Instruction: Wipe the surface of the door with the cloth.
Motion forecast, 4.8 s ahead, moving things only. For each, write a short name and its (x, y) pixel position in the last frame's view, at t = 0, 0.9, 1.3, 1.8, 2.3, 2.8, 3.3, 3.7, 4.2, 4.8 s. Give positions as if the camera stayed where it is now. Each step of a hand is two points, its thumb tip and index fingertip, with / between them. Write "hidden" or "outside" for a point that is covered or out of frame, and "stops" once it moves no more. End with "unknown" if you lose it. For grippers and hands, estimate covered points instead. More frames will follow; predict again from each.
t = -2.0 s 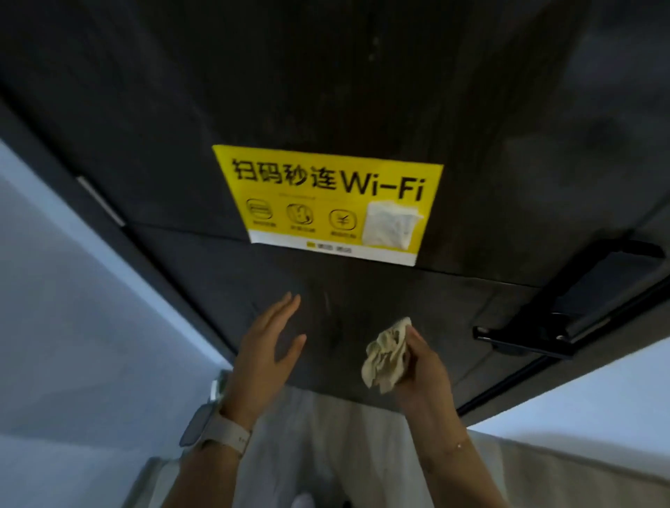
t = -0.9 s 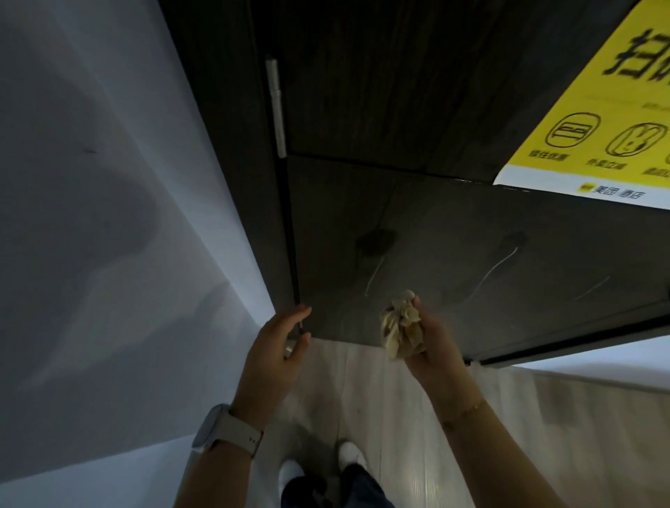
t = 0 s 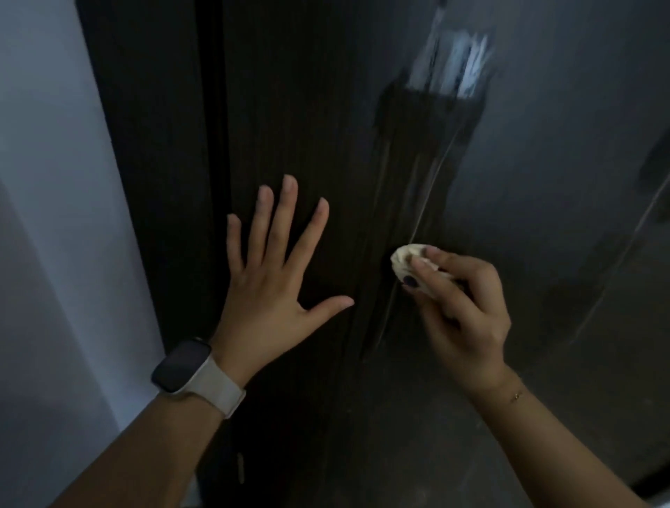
crumpled off-white cloth: (411, 264) (418, 192) (390, 283) (425, 176) (398, 104) outside outside outside outside (275, 205)
left hand: (351, 295)/(315, 196) (343, 301)/(318, 196) (341, 303)/(320, 196) (350, 298)/(315, 193) (309, 252)/(298, 149) (242, 125)/(195, 10) (216, 118)/(174, 3) (217, 122)/(173, 3) stops
right hand: (417, 280)/(421, 255) (430, 213)/(405, 192) (401, 305)/(375, 283) (439, 209)/(414, 184) (424, 140)/(398, 108) (423, 2)/outside outside outside (268, 3)/outside (301, 244)/(258, 217)

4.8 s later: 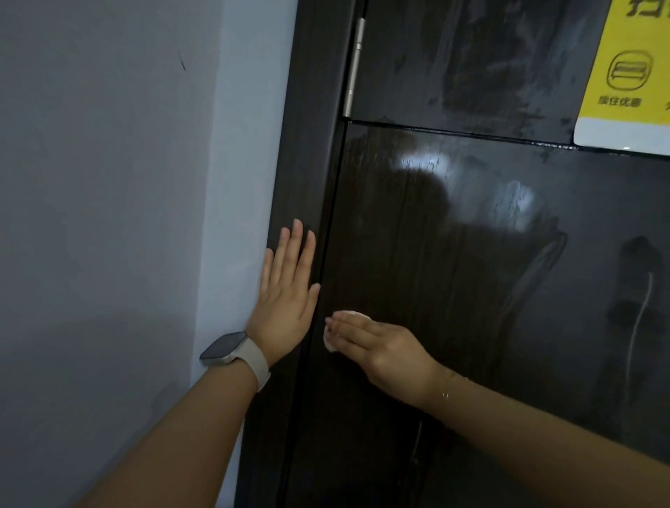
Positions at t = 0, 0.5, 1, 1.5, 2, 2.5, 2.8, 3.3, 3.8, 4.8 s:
crumpled off-white cloth: (340, 327) (419, 321) (406, 481) (411, 443) (424, 440) (425, 463) outside outside outside outside
left hand: (315, 280)/(309, 230) (337, 321)/(329, 264) (362, 494)/(338, 420) (366, 489)/(335, 417) (365, 489)/(335, 417) (365, 493)/(338, 419) outside/(352, 450) outside/(348, 452) outside/(347, 449) outside/(341, 447)
right hand: (355, 356)/(329, 334) (430, 357)/(409, 325) outside/(393, 484) (414, 460)/(415, 436) (423, 452)/(427, 432) (423, 473)/(426, 455) outside outside outside outside

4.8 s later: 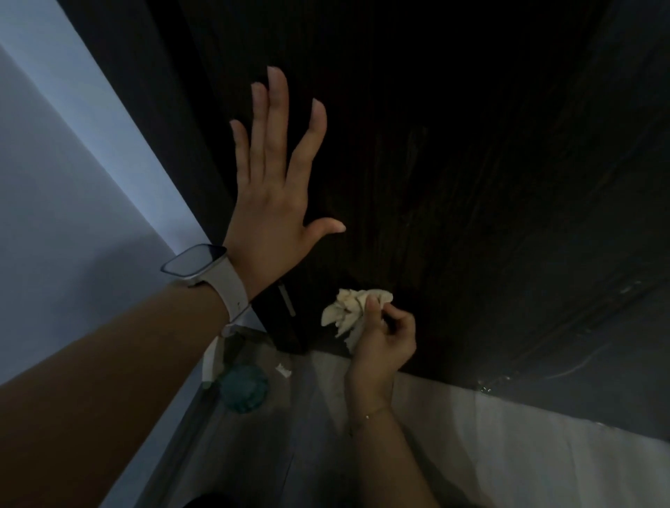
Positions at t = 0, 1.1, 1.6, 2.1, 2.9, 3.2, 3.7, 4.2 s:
crumpled off-white cloth: (353, 312) (383, 352) (412, 333) (440, 337) (457, 360) (539, 309) (462, 355) (599, 303)
left hand: (355, 217)/(311, 103) (361, 216)/(315, 104) (377, 220)/(318, 94) (374, 216)/(319, 96) (484, 254)/(565, 136) (480, 250)/(565, 133) (479, 247)/(566, 128) (538, 263)/(641, 127)
right hand: (373, 302)/(378, 306) (393, 346)/(399, 348) (430, 321)/(438, 328) (458, 324)/(465, 332) (476, 349)/(485, 357) (573, 290)/(580, 300) (473, 338)/(481, 351) (637, 286)/(645, 295)

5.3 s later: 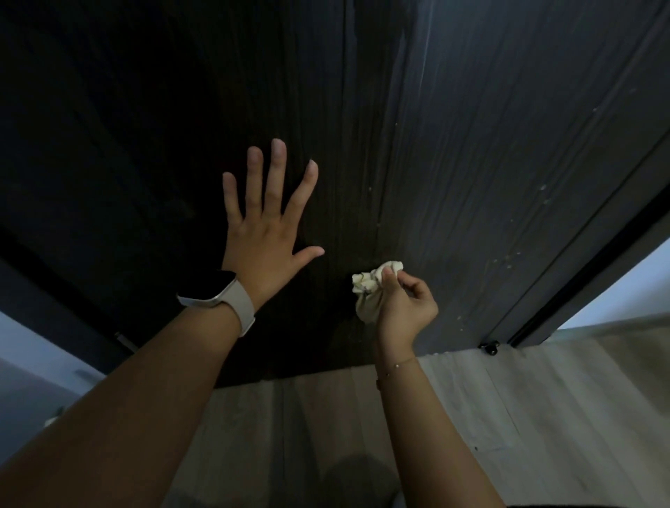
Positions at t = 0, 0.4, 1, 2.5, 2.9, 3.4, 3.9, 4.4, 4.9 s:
crumpled off-white cloth: (373, 287) (366, 314) (372, 298) (374, 353) (368, 352) (364, 358) (374, 343) (373, 333) (360, 355)
left hand: (320, 248)/(307, 152) (320, 248)/(308, 153) (315, 246)/(320, 157) (330, 271)/(354, 196) (329, 269)/(353, 193) (331, 271)/(349, 194) (329, 271)/(344, 192) (331, 271)/(345, 193) (331, 272)/(351, 195)
right hand: (387, 270)/(392, 273) (379, 300)/(385, 303) (383, 283)/(390, 283) (382, 345)/(385, 342) (378, 339)/(383, 339) (372, 347)/(376, 346) (382, 333)/(388, 334) (384, 323)/(390, 325) (367, 344)/(369, 348)

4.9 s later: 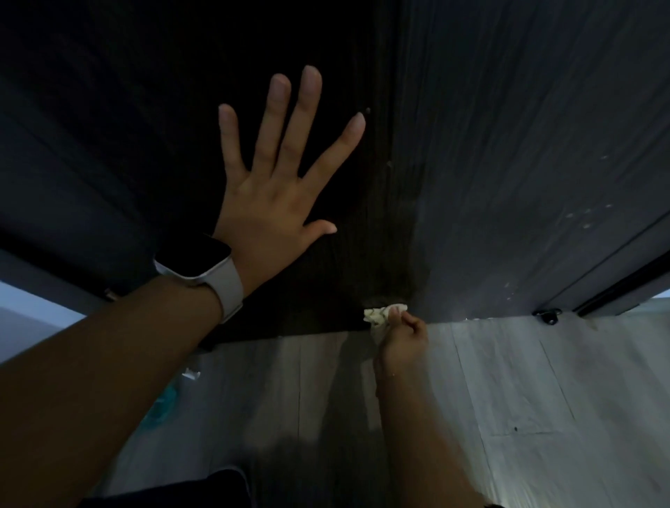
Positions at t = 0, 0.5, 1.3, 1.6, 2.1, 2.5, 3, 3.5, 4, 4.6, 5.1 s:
crumpled off-white cloth: (381, 319) (356, 326) (380, 314) (371, 273) outside (436, 86) outside outside outside outside outside
left hand: (331, 224)/(346, 104) (333, 225)/(349, 108) (330, 223)/(354, 108) (328, 219)/(354, 109) (288, 134)/outside (277, 62)/outside (277, 75)/outside (279, 73)/outside (279, 76)/outside unknown
right hand: (389, 307)/(392, 312) (365, 316)/(367, 319) (393, 303)/(395, 304) (389, 264)/(394, 267) outside (454, 54)/(458, 80) outside outside outside outside unknown

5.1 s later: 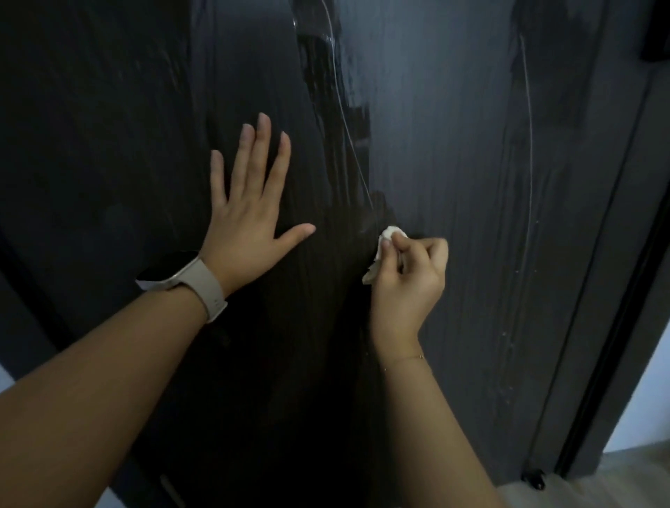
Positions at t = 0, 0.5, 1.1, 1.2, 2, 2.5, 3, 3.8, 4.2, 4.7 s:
crumpled off-white cloth: (384, 249) (379, 231) (347, 169) (322, 60) (321, 81) (326, 85) outside outside outside outside
left hand: (314, 224)/(281, 132) (320, 238)/(279, 133) (319, 241)/(278, 134) (317, 243)/(277, 135) (317, 245)/(276, 138) (319, 243)/(277, 136) (283, 173)/(245, 78) (249, 68)/outside (249, 68)/outside (247, 64)/outside
right hand: (389, 243)/(389, 241) (381, 236)/(380, 232) (364, 179)/(349, 166) (332, 74)/(329, 70) (335, 86)/(327, 79) (334, 87)/(345, 93) outside outside outside outside

